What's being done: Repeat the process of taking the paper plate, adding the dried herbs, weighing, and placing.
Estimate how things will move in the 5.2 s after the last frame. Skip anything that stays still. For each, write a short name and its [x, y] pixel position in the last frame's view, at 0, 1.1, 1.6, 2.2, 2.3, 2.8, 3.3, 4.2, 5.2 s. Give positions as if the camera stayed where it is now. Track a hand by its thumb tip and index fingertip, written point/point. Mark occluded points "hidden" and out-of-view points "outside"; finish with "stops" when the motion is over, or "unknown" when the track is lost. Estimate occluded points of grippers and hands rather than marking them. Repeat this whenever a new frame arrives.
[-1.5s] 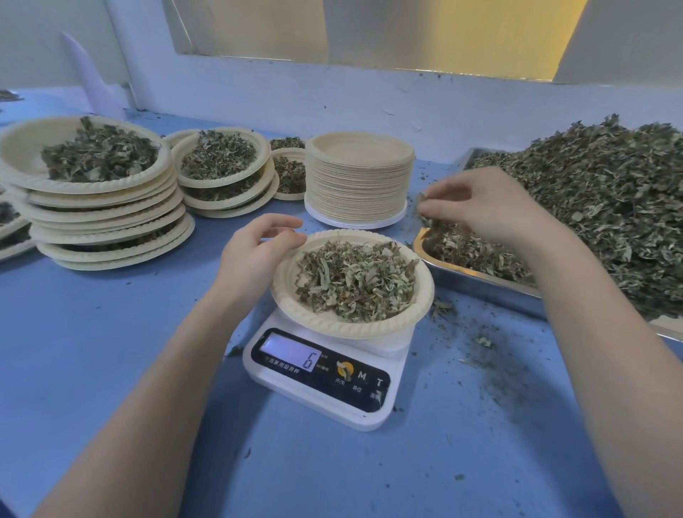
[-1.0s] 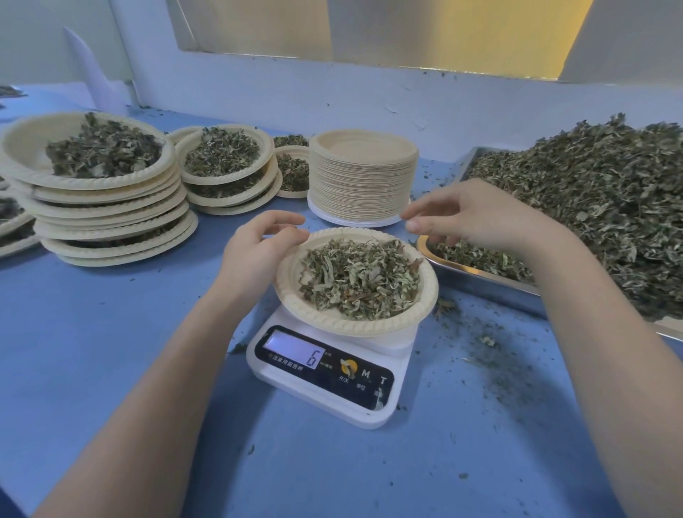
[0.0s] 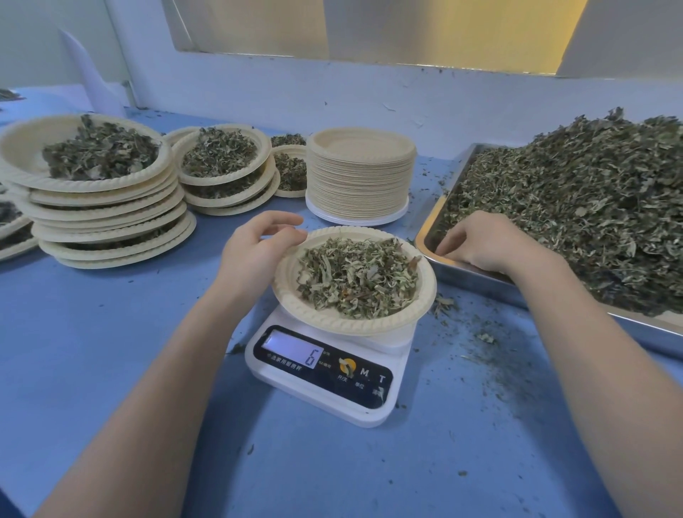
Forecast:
beige paper plate: [354, 281] [354, 281] [356, 278] [251, 184] [177, 168] outside outside outside hidden
left hand: [303, 230]/[308, 217] [310, 229]/[309, 219] [315, 248]/[296, 224] [187, 145]/[181, 132] [104, 125]/[108, 115] outside outside outside [332, 150]/[326, 152]
right hand: [443, 257]/[435, 258] [429, 225]/[415, 216] [418, 346]/[376, 218] [295, 233]/[272, 132] [223, 223]/[203, 117] outside outside outside [390, 149]/[397, 152]

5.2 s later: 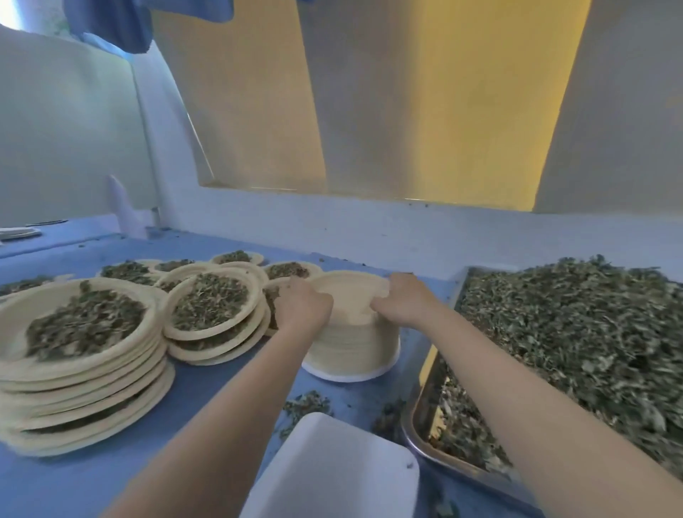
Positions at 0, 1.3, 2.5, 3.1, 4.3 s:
beige paper plate: [348, 296] [340, 419] [329, 488] stops
handful of dried herbs: hidden hidden hidden [499, 423] [477, 394]
left hand: [318, 302]/[313, 301] [267, 394]/[282, 362] [260, 411]/[302, 352] [461, 424]/[460, 398] [474, 429]/[472, 406]
right hand: [375, 300]/[384, 300] [391, 409]/[403, 413] [352, 424]/[367, 378] [520, 468]/[557, 463] [485, 431]/[472, 398]

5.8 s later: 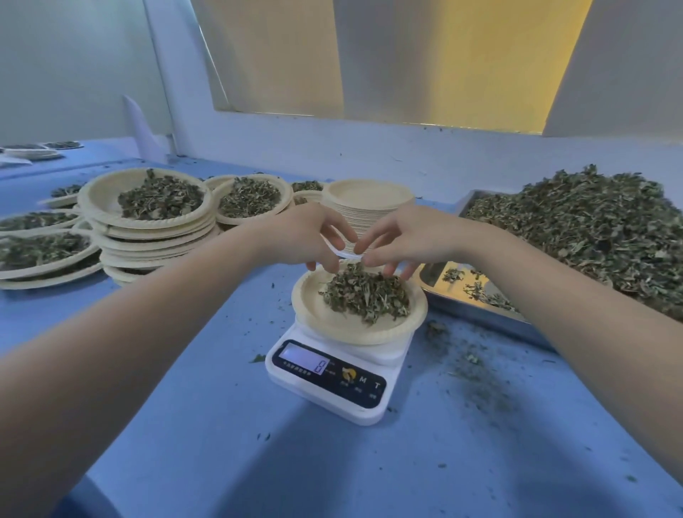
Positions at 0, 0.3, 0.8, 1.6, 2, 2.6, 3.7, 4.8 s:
handful of dried herbs: hidden hidden hidden [480, 255] [483, 272] [496, 277] [362, 275] hidden
left hand: [340, 266]/[360, 241] [342, 266]/[361, 246] [441, 250]/[450, 238] [468, 273]/[462, 239] [472, 272]/[473, 242] [479, 291]/[476, 278] [346, 260]/[359, 235] [340, 345]/[343, 243]
right hand: [360, 257]/[352, 248] [360, 261]/[351, 255] [450, 245]/[435, 247] [499, 253]/[471, 242] [504, 273]/[490, 251] [510, 296]/[500, 274] [355, 256]/[354, 228] [406, 355]/[361, 254]

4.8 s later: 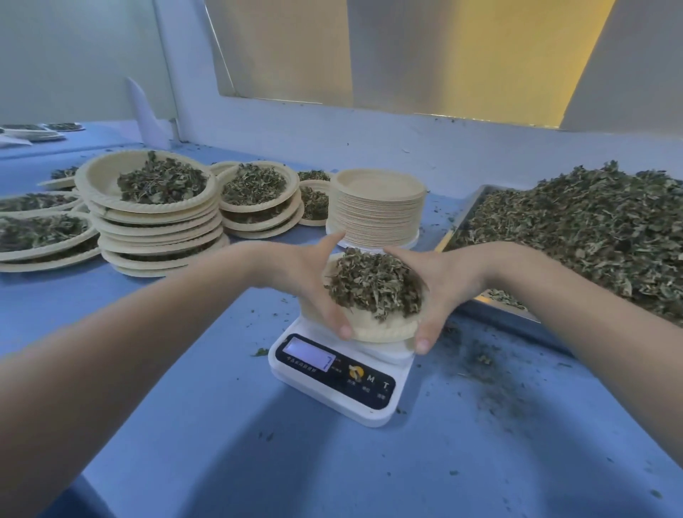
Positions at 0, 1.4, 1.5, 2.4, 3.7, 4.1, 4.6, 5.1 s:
beige paper plate: [369, 299] outside outside [26, 223] stops
beige paper plate: [378, 185] hidden hidden hidden [382, 173] [393, 163] [366, 282] [366, 295]
left hand: [348, 342]/[351, 234] outside outside [155, 140]/[147, 43] [339, 167]/[346, 165] [336, 154]/[346, 148] [309, 273]/[312, 261] [320, 255]/[318, 245]
right hand: [417, 354]/[370, 247] [22, 218]/outside [50, 231]/outside [114, 141]/[138, 82] [419, 175]/[429, 169] [437, 167]/[445, 168] [417, 282]/[426, 281] [403, 253]/[415, 239]

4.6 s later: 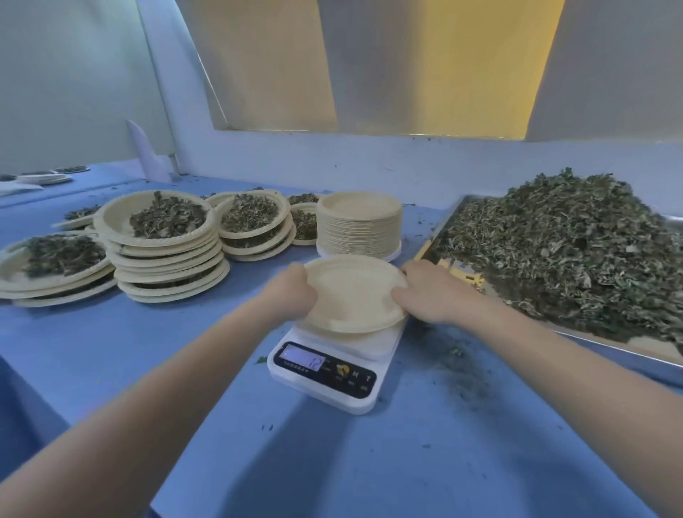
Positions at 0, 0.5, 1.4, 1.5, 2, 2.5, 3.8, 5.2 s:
beige paper plate: [352, 293] [352, 304] stops
handful of dried herbs: hidden hidden hidden hidden hidden hidden [567, 270] [490, 258]
left hand: [299, 288]/[302, 277] [308, 272]/[305, 263] [438, 260]/[443, 242] [476, 262]/[480, 242] [407, 264]/[423, 247] [349, 271]/[355, 245] [555, 293]/[536, 235] [480, 285]/[490, 231]
right hand: [395, 289]/[404, 288] [380, 265]/[393, 251] [441, 257]/[438, 247] [476, 264]/[474, 249] [386, 348]/[389, 258] [350, 378]/[335, 271] [568, 299]/[580, 251] [491, 280]/[480, 237]

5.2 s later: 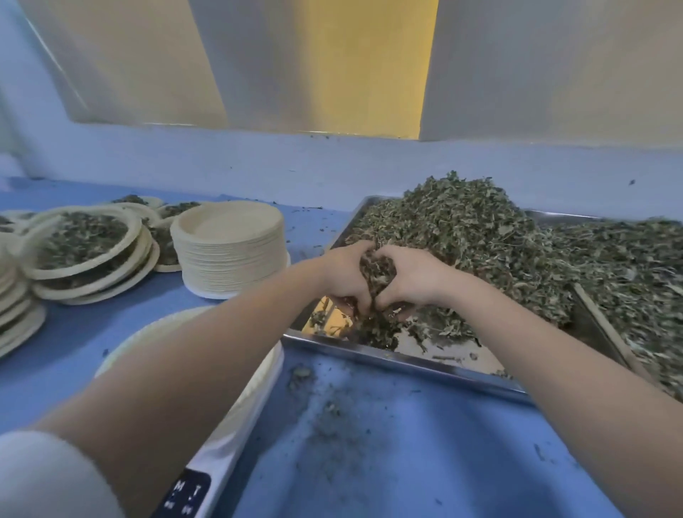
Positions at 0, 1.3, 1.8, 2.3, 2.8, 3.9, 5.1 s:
handful of dried herbs: [377, 278] [186, 322] [177, 307] [182, 301] [300, 239] [196, 288] [177, 360]
left hand: [367, 311]/[378, 245] [177, 346]/[196, 284] [166, 300]/[175, 279] [171, 298]/[180, 273] [288, 244]/[292, 232] [169, 296]/[195, 273] [164, 304]/[186, 293]
right hand: [377, 306]/[366, 253] [180, 315]/[170, 289] [169, 312]/[156, 280] [175, 306]/[163, 273] [293, 250]/[283, 215] [155, 247]/[163, 273] [163, 296]/[173, 316]

